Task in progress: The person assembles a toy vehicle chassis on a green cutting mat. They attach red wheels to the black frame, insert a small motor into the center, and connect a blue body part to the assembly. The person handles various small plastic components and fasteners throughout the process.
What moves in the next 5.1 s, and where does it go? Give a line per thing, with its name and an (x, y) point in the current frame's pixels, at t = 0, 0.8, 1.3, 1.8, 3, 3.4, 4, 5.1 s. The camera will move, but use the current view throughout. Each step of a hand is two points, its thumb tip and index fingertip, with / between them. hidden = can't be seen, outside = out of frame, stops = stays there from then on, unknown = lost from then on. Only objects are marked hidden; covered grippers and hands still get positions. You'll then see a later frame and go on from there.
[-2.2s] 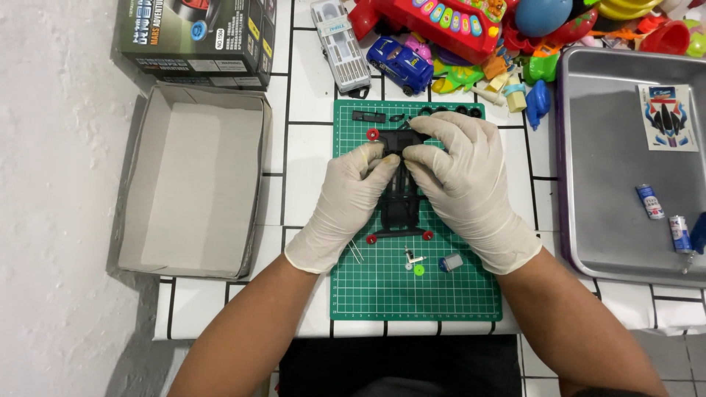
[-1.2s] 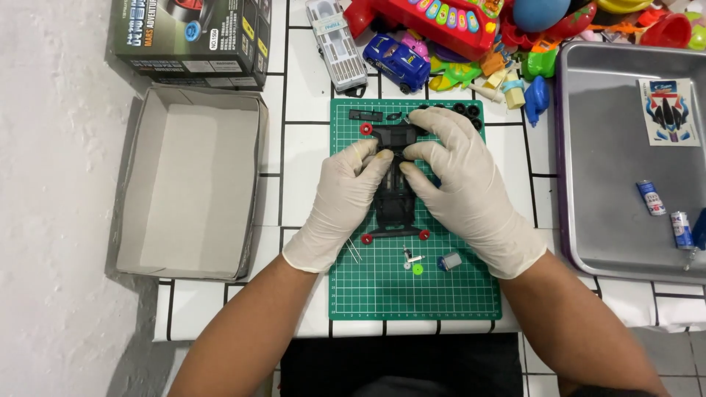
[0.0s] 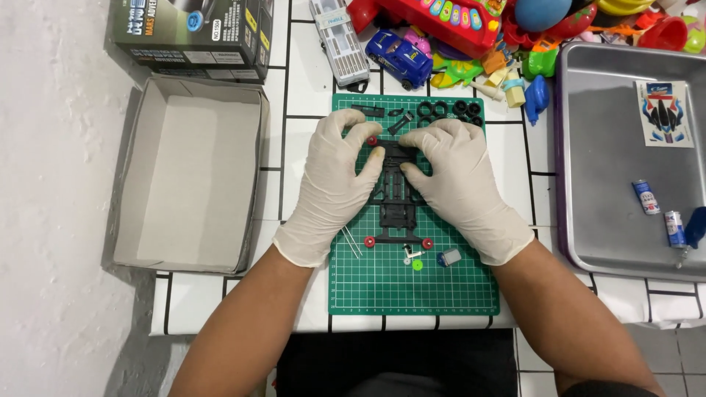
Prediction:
flat black plastic cover plate: (368, 111) (368, 111) hidden hidden (373, 121) (403, 123) (409, 149) (401, 154)
left hand: (377, 145)/(378, 128) (372, 134)/(375, 122) (392, 158)/(393, 119) (390, 158)/(394, 118) (361, 118)/(360, 113) (387, 123)/(386, 119) (395, 144)/(400, 139) (391, 159)/(387, 150)
right hand: (408, 165)/(404, 144) (408, 167)/(407, 144) (410, 156)/(407, 137) (425, 142)/(418, 125) (437, 135)/(433, 124) (418, 144)/(415, 118) (422, 150)/(419, 131) (418, 162)/(417, 151)

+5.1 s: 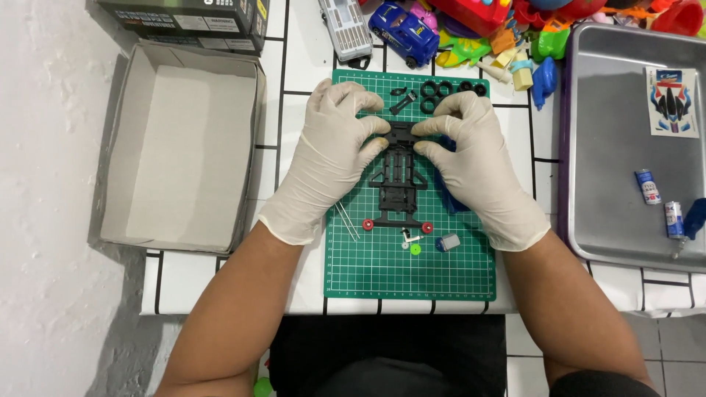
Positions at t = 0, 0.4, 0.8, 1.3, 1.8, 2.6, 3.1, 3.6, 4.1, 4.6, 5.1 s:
black toy car chassis with red rollers: (398, 176) (398, 175) (398, 175) (400, 176) (396, 174) (401, 161) (411, 157) (404, 154) stops
flat black plastic cover plate: (402, 133) (400, 134) (399, 134) (396, 134) (395, 131) (404, 115) (409, 109) stops
left hand: (390, 139)/(387, 129) (389, 139)/(384, 130) (388, 138)/(382, 131) (387, 141)/(381, 135) (386, 135)/(376, 134) (390, 127)/(384, 129) (399, 118)/(391, 105) (391, 112)/(387, 100) stops
right hand: (419, 143)/(418, 131) (417, 142)/(415, 132) (415, 144)/(414, 132) (414, 140)/(410, 133) (412, 141)/(409, 132) (423, 128)/(419, 115) (430, 118)/(429, 103) (431, 119)/(430, 101) (425, 123)/(427, 101) stops

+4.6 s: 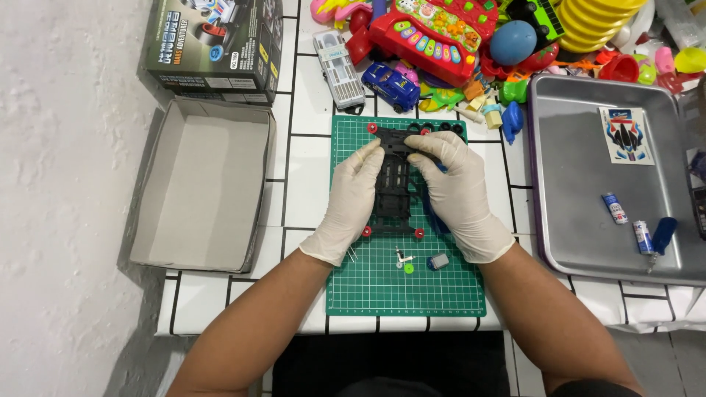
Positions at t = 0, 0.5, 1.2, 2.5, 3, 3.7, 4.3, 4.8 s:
flat black plastic cover plate: (395, 143) (394, 144) (394, 144) (402, 148) (409, 152) (410, 141) (403, 147) (405, 150)
left hand: (382, 149)/(380, 137) (381, 150)/(380, 137) (386, 148)/(380, 140) (389, 158)/(388, 147) (394, 162)/(391, 146) (396, 156)/(395, 143) stops
right hand: (409, 155)/(409, 138) (407, 156)/(407, 139) (406, 157)/(406, 141) (409, 160)/(416, 152) (405, 165)/(415, 154) (420, 156)/(427, 143) (403, 170)/(407, 127) (406, 169)/(408, 130)

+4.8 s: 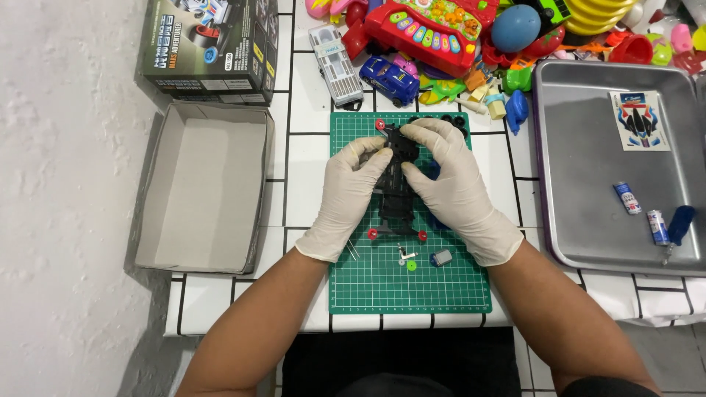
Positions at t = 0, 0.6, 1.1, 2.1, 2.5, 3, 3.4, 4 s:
black toy car chassis with red rollers: (397, 183) (398, 185) (397, 186) (393, 195) stops
flat black plastic cover plate: (403, 146) (403, 149) (402, 149) (392, 160) stops
left hand: (394, 150)/(388, 140) (395, 154)/(388, 144) (396, 153)/(388, 144) (355, 133)/(349, 113) (369, 143)/(368, 140) (372, 148)/(371, 143) stops
right hand: (405, 165)/(404, 125) (407, 165)/(402, 132) (410, 162)/(403, 133) (401, 172)/(396, 155) (400, 175)/(398, 162) (435, 133)/(434, 130) (461, 116)/(460, 131) (460, 119)/(452, 111)

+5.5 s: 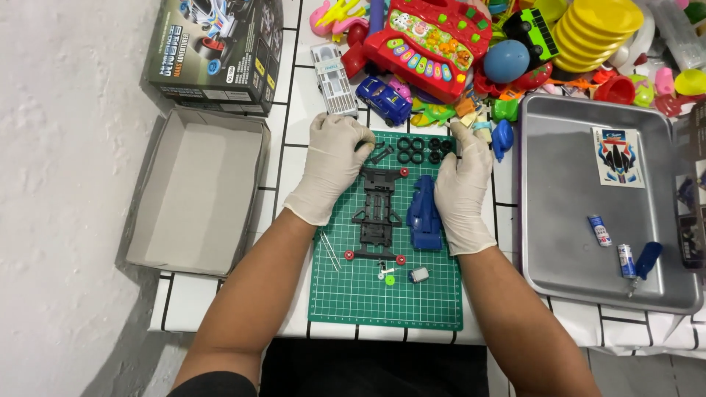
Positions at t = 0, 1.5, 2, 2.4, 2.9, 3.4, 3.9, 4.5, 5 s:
narrow black plastic retaining clip: (382, 154) (382, 154) (389, 147) (389, 167) (391, 183) (373, 202) stops
left hand: (374, 147)/(373, 143) (374, 159)/(375, 156) (382, 152)/(383, 153) (384, 163)/(389, 158) (359, 184)/(375, 160) (365, 214)/(373, 181) stops
right hand: (452, 154)/(454, 124) (449, 154)/(448, 128) (440, 152)/(440, 125) (393, 170)/(400, 148) (392, 185)/(388, 173) (383, 205)/(377, 195) (380, 206)/(375, 194) (386, 206)/(381, 195) (393, 205)/(385, 189)

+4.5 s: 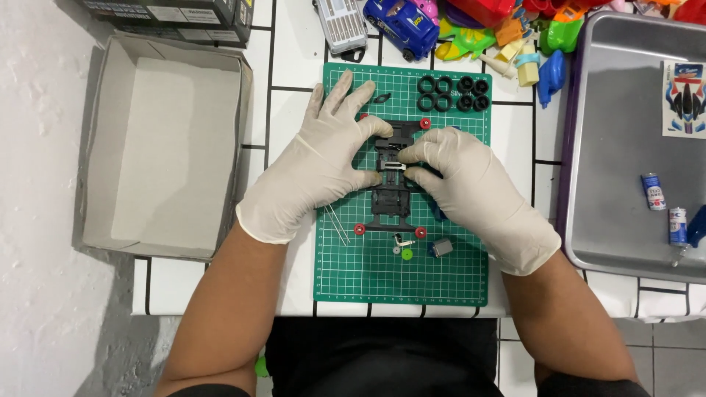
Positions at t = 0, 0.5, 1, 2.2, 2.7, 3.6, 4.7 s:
left hand: (378, 183)/(386, 136) (379, 183)/(385, 138) (377, 183)/(386, 137) (381, 180)/(386, 131) (383, 174)/(390, 127) (387, 101)/(382, 101) (377, 95)/(369, 84)
right hand: (408, 171)/(401, 157) (417, 170)/(407, 149) (409, 168)/(408, 162) (391, 166)/(391, 155) (393, 161)/(391, 147) (468, 105)/(463, 90) (412, 178)/(409, 172)

